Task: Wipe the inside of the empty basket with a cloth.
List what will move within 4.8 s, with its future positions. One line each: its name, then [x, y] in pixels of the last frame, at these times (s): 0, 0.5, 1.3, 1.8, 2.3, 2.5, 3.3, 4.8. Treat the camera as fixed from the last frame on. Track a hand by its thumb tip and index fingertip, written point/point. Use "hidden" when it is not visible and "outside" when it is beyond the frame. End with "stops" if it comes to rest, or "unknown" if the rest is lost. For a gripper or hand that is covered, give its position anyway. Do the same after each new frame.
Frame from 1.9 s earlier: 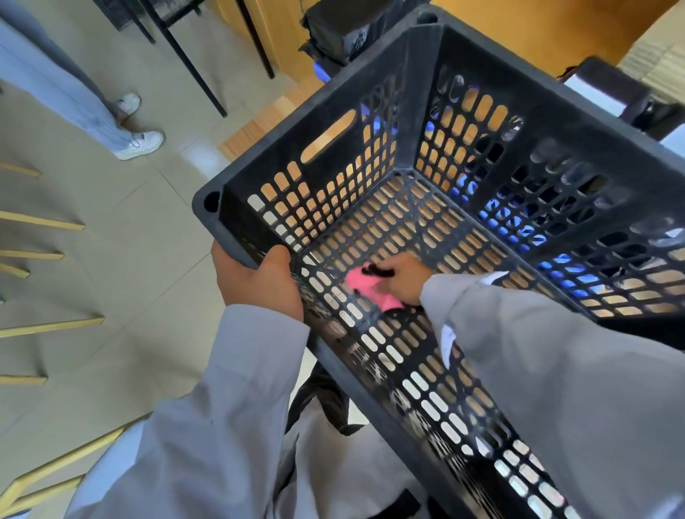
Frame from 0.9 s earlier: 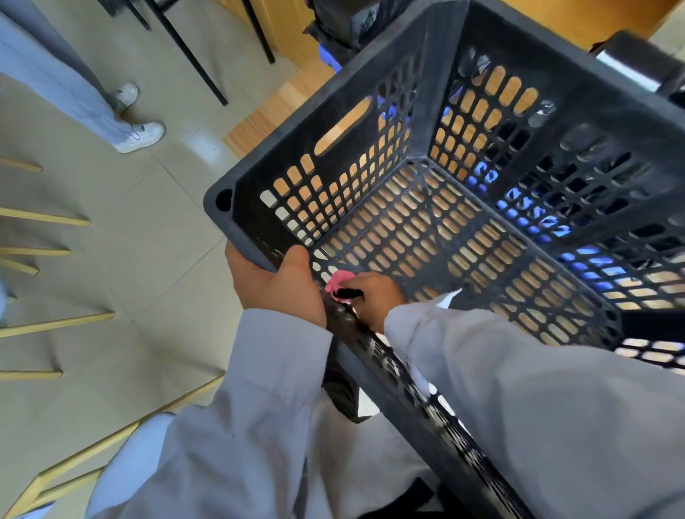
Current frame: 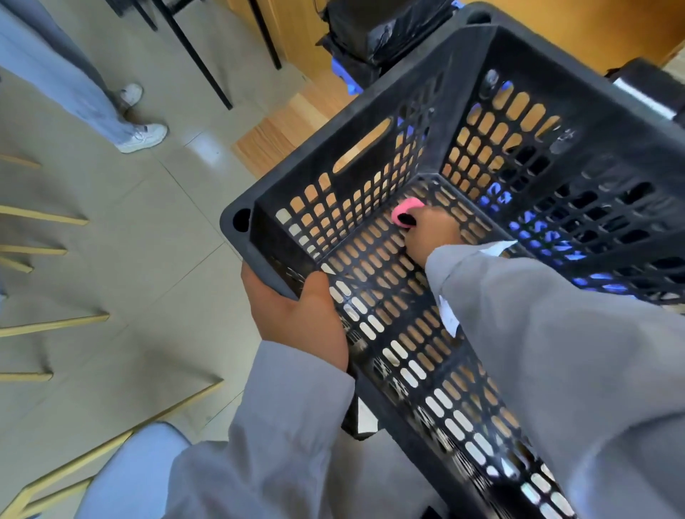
black plastic basket: [476, 273] [478, 270] [469, 270] [477, 272] [486, 290] [508, 318] [503, 294] [503, 294]
pink cloth with black trim: [408, 212] [339, 288] [398, 195] [325, 262] [383, 290] [449, 271] outside [654, 368]
left hand: [309, 272]/[274, 242] [312, 271]/[278, 241] [312, 270]/[270, 243] [311, 270]/[268, 242] [314, 268]/[278, 243] [321, 245]/[226, 190] [615, 199]/[621, 156] [611, 297]/outside
right hand: [420, 227]/[414, 219] [358, 295]/[334, 299] [403, 213]/[399, 194] [335, 283]/[318, 271] [377, 293]/[371, 271] [423, 260]/[430, 246] outside outside/[648, 302]

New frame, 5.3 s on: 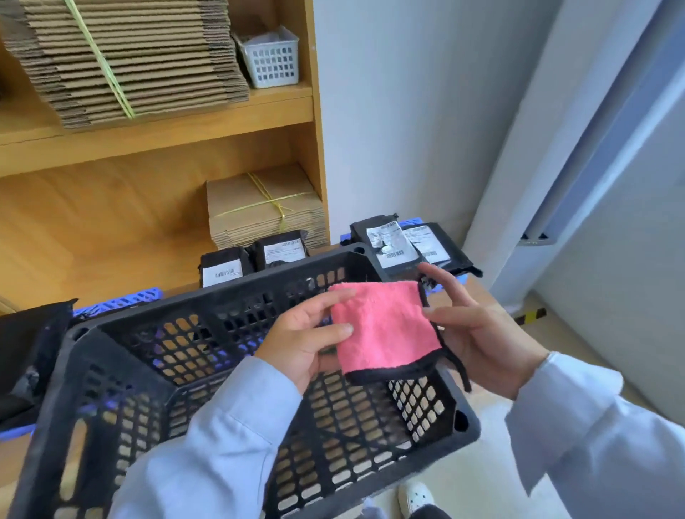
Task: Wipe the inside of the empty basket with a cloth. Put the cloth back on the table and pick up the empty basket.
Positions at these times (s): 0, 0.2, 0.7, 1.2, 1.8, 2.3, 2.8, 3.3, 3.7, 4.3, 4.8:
black plastic basket: [252, 401] [252, 401] [252, 401] [252, 401] [252, 401] [289, 393] [275, 395] [275, 406] [252, 474] outside outside
pink cloth with black trim: [385, 330] [458, 310] [499, 336] [472, 354] [493, 343] hidden hidden hidden hidden hidden hidden
left hand: [353, 333]/[359, 296] [433, 319]/[432, 281] [476, 339]/[468, 315] [456, 366]/[444, 340] [469, 261]/[460, 251] [142, 336]/[113, 320] [83, 416]/[88, 429] [70, 448]/[76, 465] outside unknown
right hand: [422, 314]/[411, 272] [487, 327]/[462, 293] [521, 349]/[495, 321] [501, 357]/[480, 341] [493, 283]/[480, 271] [380, 314]/[393, 289] [397, 320]/[396, 325] [392, 318]/[390, 311] [362, 342]/[362, 347] [30, 494]/[23, 510] outside

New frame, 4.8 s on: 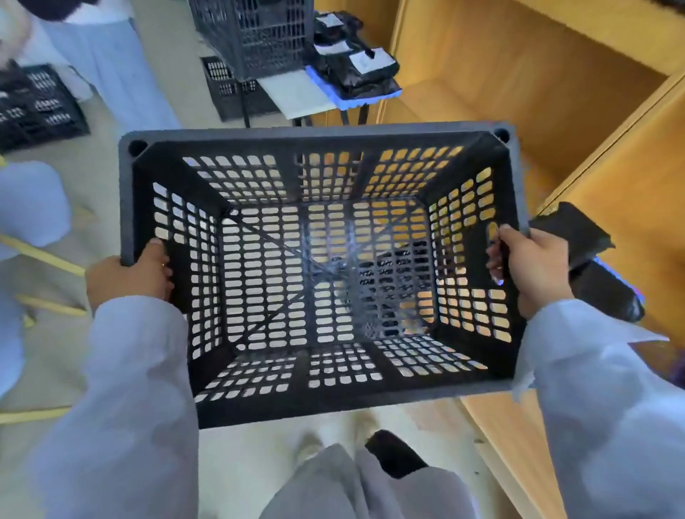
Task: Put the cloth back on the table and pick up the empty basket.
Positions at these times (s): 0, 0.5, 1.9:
black plastic basket: [330, 270] [324, 233] [428, 290]
left hand: [154, 240]/[163, 260] [230, 183]/[235, 193] [378, 270]/[382, 271]
right hand: [504, 227]/[494, 234] [441, 160]/[438, 168] [468, 215]/[475, 224]

